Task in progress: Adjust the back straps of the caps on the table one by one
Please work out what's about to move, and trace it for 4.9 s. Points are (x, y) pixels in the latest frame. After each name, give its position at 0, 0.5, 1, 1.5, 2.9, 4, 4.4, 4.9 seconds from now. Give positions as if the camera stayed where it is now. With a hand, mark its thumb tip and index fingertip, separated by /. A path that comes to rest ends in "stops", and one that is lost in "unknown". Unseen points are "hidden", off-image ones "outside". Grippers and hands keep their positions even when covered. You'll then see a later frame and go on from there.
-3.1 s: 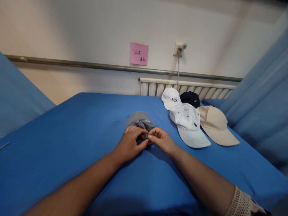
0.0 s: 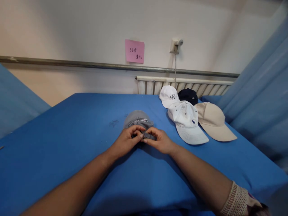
gray Always baseball cap: (138, 124) (139, 124) (140, 125) (138, 124) (138, 130) (139, 133) (137, 121) (144, 131)
left hand: (145, 136)/(146, 132) (142, 135)/(143, 134) (140, 133)/(142, 134) (147, 138)/(147, 135) (148, 158)/(148, 159) (136, 118)/(138, 114) (135, 96)/(131, 97) (143, 115)/(143, 117)
right hand: (143, 142)/(145, 138) (145, 141)/(147, 140) (148, 138)/(149, 134) (145, 142)/(146, 137) (150, 133)/(150, 132) (151, 130)/(151, 130) (163, 116)/(158, 121) (161, 118)/(158, 117)

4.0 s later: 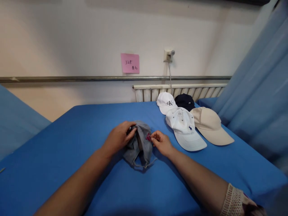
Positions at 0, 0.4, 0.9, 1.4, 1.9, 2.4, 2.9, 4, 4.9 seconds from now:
gray Always baseball cap: (140, 144) (136, 132) (144, 141) (144, 140) (144, 142) (139, 143) (137, 147) (133, 153) (138, 152)
left hand: (136, 129)/(137, 126) (133, 109)/(129, 109) (143, 126)/(142, 128) (143, 131)/(143, 131) (142, 137)/(143, 138) (137, 130)/(136, 131) (136, 129)/(135, 129) (138, 137)/(141, 137) (138, 128)/(133, 127)
right hand: (151, 139)/(151, 139) (161, 126)/(157, 130) (159, 128)/(157, 127) unknown

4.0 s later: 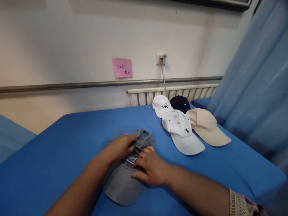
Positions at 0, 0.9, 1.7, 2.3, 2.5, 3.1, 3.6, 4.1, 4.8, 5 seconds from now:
gray Always baseball cap: (129, 164) (134, 163) (142, 174) (142, 170) stops
left hand: (133, 146)/(137, 145) (133, 136)/(127, 135) (137, 142)/(132, 142) (136, 143)/(132, 143) (138, 142)/(133, 142) (123, 155)/(125, 155) (124, 152)/(125, 152) (123, 149)/(125, 146) (120, 143)/(122, 143) (120, 142)/(122, 138)
right hand: (131, 180)/(137, 170) (143, 153)/(143, 146) (149, 143)/(148, 145) (153, 142)/(153, 143) (151, 141)/(150, 140) (150, 142)/(151, 144) (149, 143)/(150, 146) stops

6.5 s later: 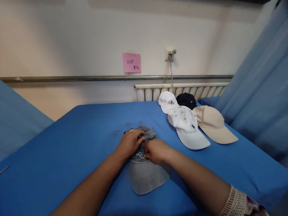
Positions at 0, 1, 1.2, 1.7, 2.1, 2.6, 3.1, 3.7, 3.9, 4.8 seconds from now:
gray Always baseball cap: (145, 161) (145, 160) (143, 160) (143, 158) (142, 155) (144, 149) (154, 120) (156, 112) (156, 113) (153, 114)
left hand: (145, 138)/(145, 136) (144, 137)/(145, 135) (141, 131)/(141, 130) (138, 129)/(137, 129) (137, 125)/(137, 126) (143, 120)/(143, 120) (156, 101)/(154, 102) (158, 95)/(157, 95) (157, 96)/(156, 96) (147, 117)/(148, 116)
right hand: (145, 157)/(148, 157) (147, 147)/(146, 148) (146, 143)/(145, 144) (155, 134)/(153, 134) (152, 134)/(152, 137) (162, 127)/(159, 130) (150, 143)/(149, 134) (155, 134)/(153, 124) (153, 135)/(153, 124) (153, 136)/(154, 124)

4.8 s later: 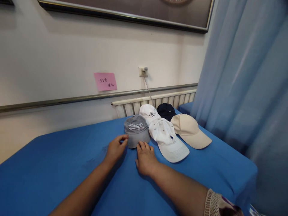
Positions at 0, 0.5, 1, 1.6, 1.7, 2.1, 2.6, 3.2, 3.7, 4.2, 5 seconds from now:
gray Always baseball cap: (136, 131) (136, 131) (136, 131) (136, 131) (136, 131) (136, 131) (136, 131) (136, 131) (132, 133) (123, 149) (126, 153)
left hand: (127, 139)/(128, 137) (119, 174)/(123, 172) (102, 161)/(103, 145) (81, 143)/(8, 130) (84, 136)/(40, 122) (87, 136)/(50, 123) (90, 137)/(62, 122) (111, 165)/(112, 155) (111, 159)/(111, 154) (98, 157)/(99, 153) (117, 164)/(115, 167)
right hand: (136, 160)/(136, 145) (137, 161)/(135, 151) (141, 142)/(141, 123) (137, 132)/(151, 104) (139, 126)/(150, 102) (142, 126)/(149, 105) (142, 127)/(147, 106) (134, 149)/(137, 146) (138, 142)/(142, 144) (142, 142)/(144, 139) (125, 155)/(126, 161)

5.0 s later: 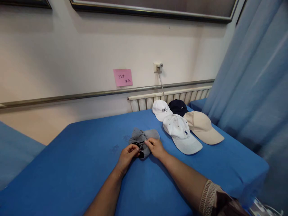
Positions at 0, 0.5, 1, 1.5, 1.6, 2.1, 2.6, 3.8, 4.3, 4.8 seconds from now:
left hand: (140, 148)/(138, 151) (142, 148)/(143, 143) (141, 149)/(143, 146) (140, 149)/(141, 150) (140, 149)/(140, 150) (138, 148)/(139, 147) (140, 149)/(143, 145) (141, 147)/(143, 148) (136, 146)/(138, 143) (140, 148)/(143, 146)

